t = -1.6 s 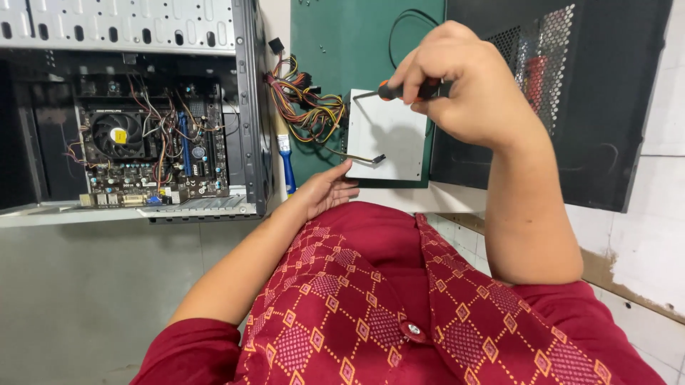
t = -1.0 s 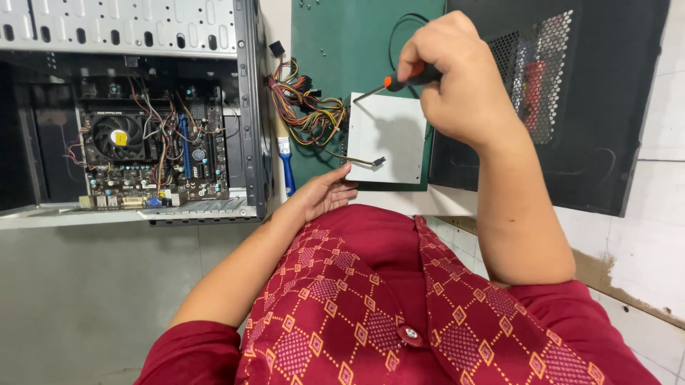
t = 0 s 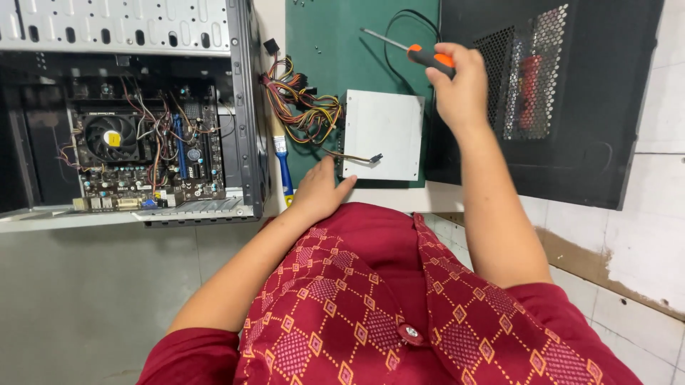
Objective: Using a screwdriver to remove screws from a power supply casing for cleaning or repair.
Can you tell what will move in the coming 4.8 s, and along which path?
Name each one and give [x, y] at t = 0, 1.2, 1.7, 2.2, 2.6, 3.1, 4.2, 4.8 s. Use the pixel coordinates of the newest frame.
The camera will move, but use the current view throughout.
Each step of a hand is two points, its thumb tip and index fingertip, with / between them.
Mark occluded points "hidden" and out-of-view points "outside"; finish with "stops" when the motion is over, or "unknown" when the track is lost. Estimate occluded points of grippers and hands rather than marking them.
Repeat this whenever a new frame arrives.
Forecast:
orange and black screwdriver: [412, 51] [386, 70] stops
left hand: [354, 176]/[334, 162] [351, 193]/[339, 170] [352, 197]/[341, 170] [359, 195]/[341, 167] [355, 195]/[342, 173] [359, 190]/[342, 176] [355, 188]/[343, 177] [360, 180]/[345, 172]
right hand: [432, 71]/[438, 47] [409, 172]/[423, 166] [408, 172]/[419, 170] [410, 172]/[421, 170] [409, 176]/[419, 175] [411, 184]/[413, 182] [413, 185]/[413, 180] [411, 187]/[411, 175]

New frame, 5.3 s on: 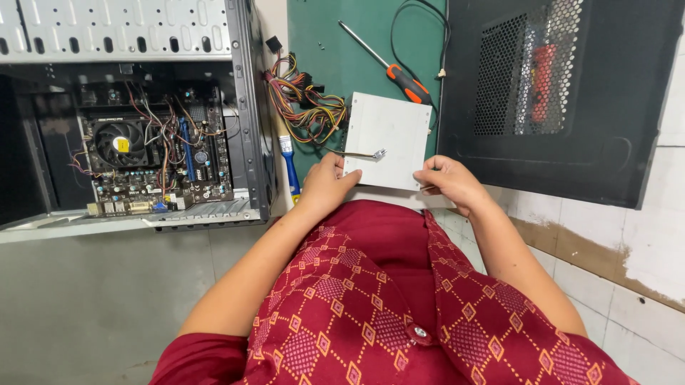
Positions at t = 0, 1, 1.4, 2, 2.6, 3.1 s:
orange and black screwdriver: [387, 67] [384, 67] [434, 41] [432, 74] stops
left hand: [359, 174]/[345, 169] [364, 172]/[341, 167] [365, 172]/[341, 152] [364, 174]/[341, 161] [365, 174]/[342, 162] [362, 172]/[341, 154]
right hand: [416, 173]/[421, 174] [405, 104]/[413, 91] [457, 27]/[472, 22] [467, 44]/[478, 44] [483, 47]/[491, 51] [481, 51]/[489, 56]

